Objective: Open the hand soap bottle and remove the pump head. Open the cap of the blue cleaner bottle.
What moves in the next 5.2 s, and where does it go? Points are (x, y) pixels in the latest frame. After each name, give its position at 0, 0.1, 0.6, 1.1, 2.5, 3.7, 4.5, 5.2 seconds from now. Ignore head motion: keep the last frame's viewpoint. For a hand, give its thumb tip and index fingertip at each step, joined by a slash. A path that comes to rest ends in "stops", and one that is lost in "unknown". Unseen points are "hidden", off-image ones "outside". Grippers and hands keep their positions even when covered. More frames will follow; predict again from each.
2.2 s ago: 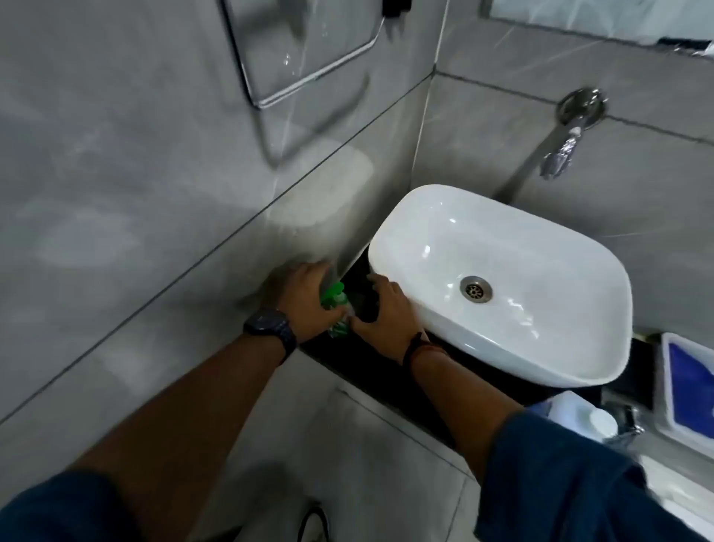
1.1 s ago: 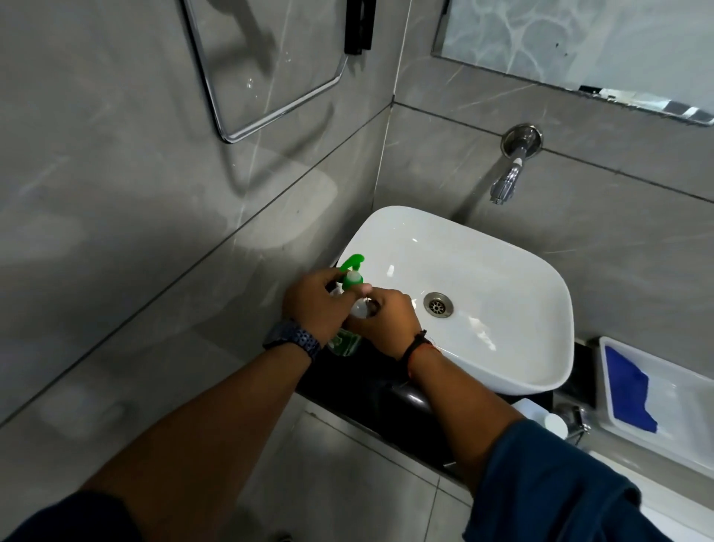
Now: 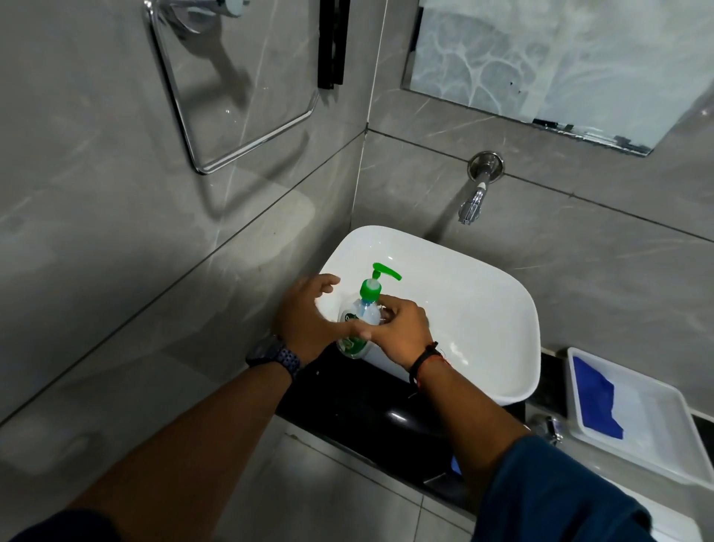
clear Dettol hand soap bottle: (359, 327) (358, 318) (358, 304) (347, 301) (313, 296) (294, 353) (297, 355) (301, 356)
green pump head with tube: (373, 285) (375, 279) (374, 258) (363, 257) (431, 183) (334, 386) (341, 395) (341, 395)
blue cleaner bottle: (456, 465) (456, 465) (456, 465) (456, 465) (456, 465) (456, 465) (456, 465) (503, 461)
left hand: (370, 330)/(342, 286) (369, 345)/(344, 284) (380, 331)/(349, 296) (370, 328)/(339, 292) (335, 318)/(304, 290) (293, 374)/(291, 340) (421, 353)/(395, 325) (527, 455)/(525, 426)
right hand: (349, 319)/(363, 308) (348, 313)/(361, 299) (361, 265)/(371, 260) (348, 268)/(360, 254) (410, 194)/(422, 178) (340, 394)/(342, 383) (483, 361)/(488, 344) (482, 476)/(500, 421)

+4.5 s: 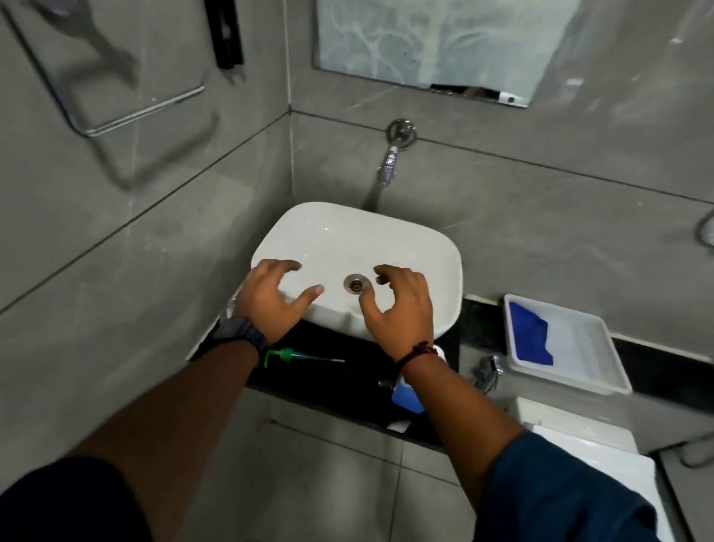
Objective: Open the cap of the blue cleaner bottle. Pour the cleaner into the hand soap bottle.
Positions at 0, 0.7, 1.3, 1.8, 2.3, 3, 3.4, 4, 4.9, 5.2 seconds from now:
clear Dettol hand soap bottle: (242, 322) (243, 322) (243, 322) (243, 322) (243, 322) (243, 322) (243, 322) (243, 322) (245, 303) (247, 314)
blue cleaner bottle: (413, 388) (423, 381) (420, 379) (415, 382) (415, 383) (415, 378) (416, 377) (413, 375) (371, 316) (352, 290)
white bottle cap: (437, 352) (436, 355) (436, 350) (432, 355) (434, 355) (368, 355) (371, 380) (361, 383) stops
left hand: (331, 290)/(310, 271) (438, 368)/(438, 347) (443, 365)/(415, 359) (442, 373)/(423, 346) (447, 376)/(429, 336) (372, 364)/(371, 353) (370, 386)/(374, 369) (354, 365)/(338, 354) (251, 325)/(238, 322) (262, 320)/(222, 308)
right hand: (379, 287)/(385, 274) (407, 395)/(422, 350) (405, 384)/(427, 359) (403, 388)/(424, 360) (403, 390)/(422, 364) (406, 392)/(426, 368) (405, 394)/(425, 362) (402, 395)/(421, 359) (356, 326)/(386, 297) (337, 301)/(367, 270)

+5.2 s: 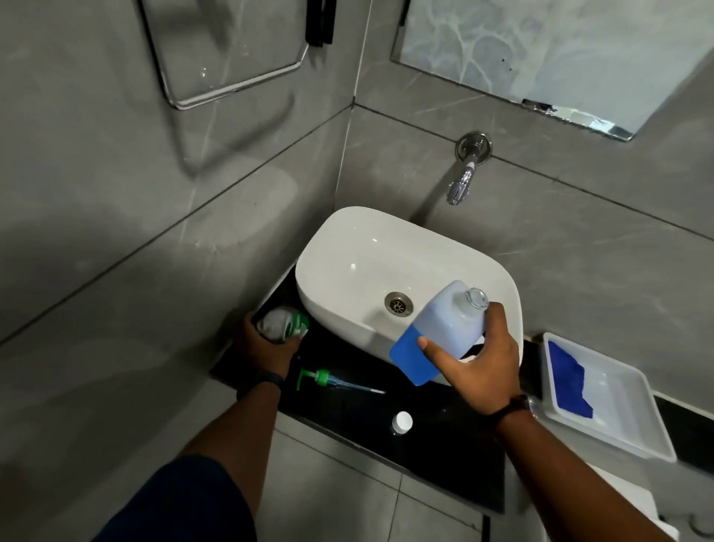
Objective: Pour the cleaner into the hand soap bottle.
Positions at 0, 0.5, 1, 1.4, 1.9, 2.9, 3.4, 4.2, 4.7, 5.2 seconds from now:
clear Dettol hand soap bottle: (281, 325) (292, 324) (283, 310) (340, 275) (481, 265) (497, 301) stops
blue cleaner bottle: (440, 333) (423, 346) (415, 337) (463, 293) (638, 309) (635, 343) (635, 342) (658, 341) (658, 339) (659, 334)
left hand: (299, 336)/(255, 315) (291, 303)/(265, 303) (292, 313)/(267, 305) (374, 292)/(342, 258) (513, 293)/(488, 244) (533, 324)/(506, 272) (535, 329)/(510, 275) stops
right hand: (421, 344)/(461, 311) (408, 358)/(439, 323) (399, 348)/(429, 313) (447, 294)/(486, 263) (607, 307)/(641, 248) (586, 338)/(596, 274) (586, 339)/(589, 273) (604, 344)/(609, 281) (604, 342)/(604, 280) (607, 338)/(606, 278)

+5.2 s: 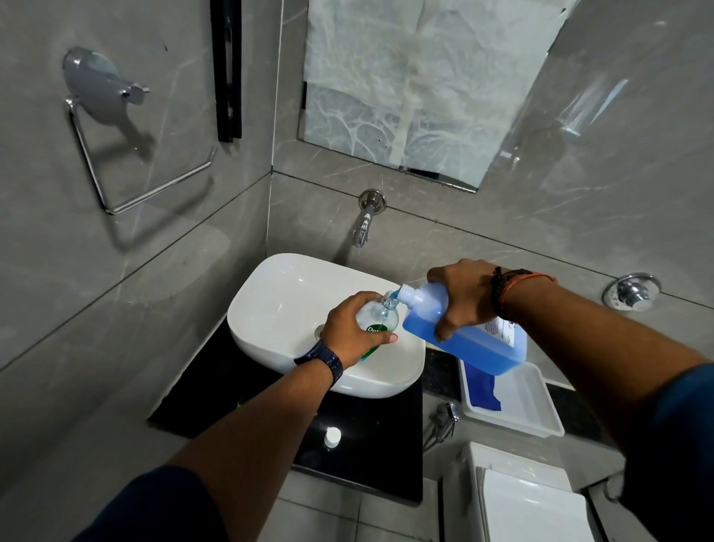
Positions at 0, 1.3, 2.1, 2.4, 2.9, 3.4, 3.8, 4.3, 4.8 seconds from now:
blue cleaner bottle: (464, 330) (462, 321) stops
left hand: (399, 338)/(380, 301) (397, 330)/(379, 294) stops
right hand: (434, 337)/(435, 296) (430, 329)/(429, 287) (428, 326)/(427, 285) stops

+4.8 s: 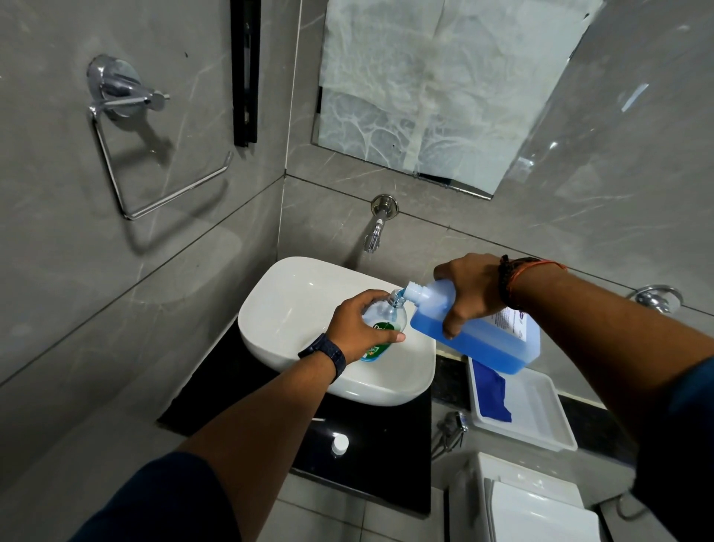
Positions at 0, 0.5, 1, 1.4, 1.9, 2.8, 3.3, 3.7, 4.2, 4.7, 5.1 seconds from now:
clear Dettol hand soap bottle: (383, 325) (381, 325) (382, 324) (381, 324) (381, 324) (379, 324) (378, 324) (379, 324) (375, 324) (368, 318) (361, 314)
blue cleaner bottle: (475, 327) (474, 326) (475, 326) (474, 326) (474, 325) (474, 325) (473, 325) (473, 323) (469, 325) (442, 327) (422, 335)
left hand: (406, 336)/(389, 299) (404, 334)/(387, 298) (405, 334)/(389, 298) (404, 334)/(387, 297) (404, 335)/(388, 298) (402, 335)/(388, 298) (401, 336)/(387, 299) (401, 335)/(388, 299) (399, 334)/(385, 297) (390, 327)/(378, 291) (383, 321)/(368, 285)
right hand: (440, 334)/(438, 295) (439, 333)/(435, 293) (440, 333)/(437, 295) (438, 332)/(433, 291) (438, 333)/(435, 293) (439, 333)/(434, 294) (438, 333)/(433, 294) (438, 333)/(434, 294) (433, 332)/(429, 293) (417, 333)/(420, 294) (406, 340)/(416, 300)

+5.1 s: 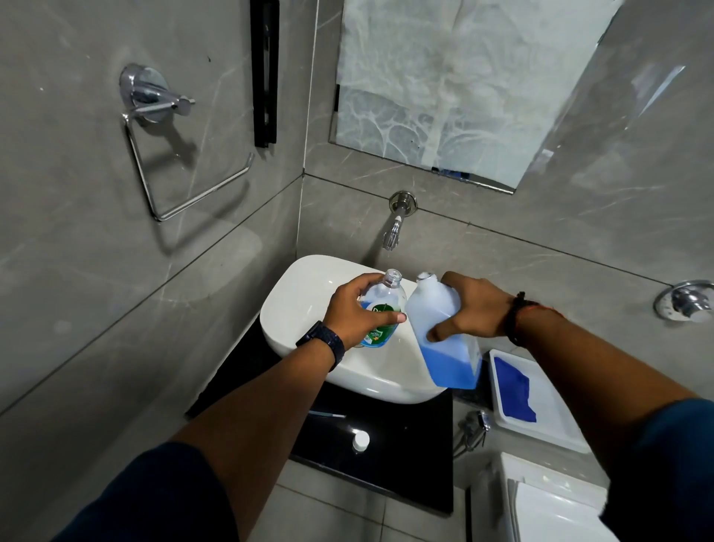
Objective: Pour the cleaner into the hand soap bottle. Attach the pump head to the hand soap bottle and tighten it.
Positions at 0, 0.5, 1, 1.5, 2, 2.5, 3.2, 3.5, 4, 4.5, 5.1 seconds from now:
clear Dettol hand soap bottle: (382, 312) (335, 336) (261, 373) (256, 376) (257, 378) (256, 377) (271, 338) (326, 332) (369, 331) (374, 327) (379, 328)
green pump head with tube: (322, 413) (322, 413) (322, 413) (322, 413) (322, 413) (249, 381) (319, 234) (389, 218) (440, 274) (438, 281) (442, 280)
blue cleaner bottle: (444, 333) (409, 367) (409, 417) (414, 420) stops
left hand: (403, 319)/(388, 282) (351, 345)/(332, 313) (279, 381)/(261, 356) (271, 386)/(256, 361) (272, 393)/(259, 365) (271, 391)/(259, 363) (293, 341)/(274, 314) (349, 336)/(329, 301) (389, 332)/(371, 299) (395, 326)/(380, 290) (401, 328)/(393, 296)
right hand: (427, 338)/(437, 297) (402, 382)/(425, 350) (400, 424)/(427, 398) (394, 422)/(434, 404) (326, 406)/(341, 385) (283, 402)/(281, 396) (327, 231)/(338, 224) (372, 218)/(383, 205) (370, 272)/(379, 256) (380, 290)/(379, 264) (381, 288)/(382, 274)

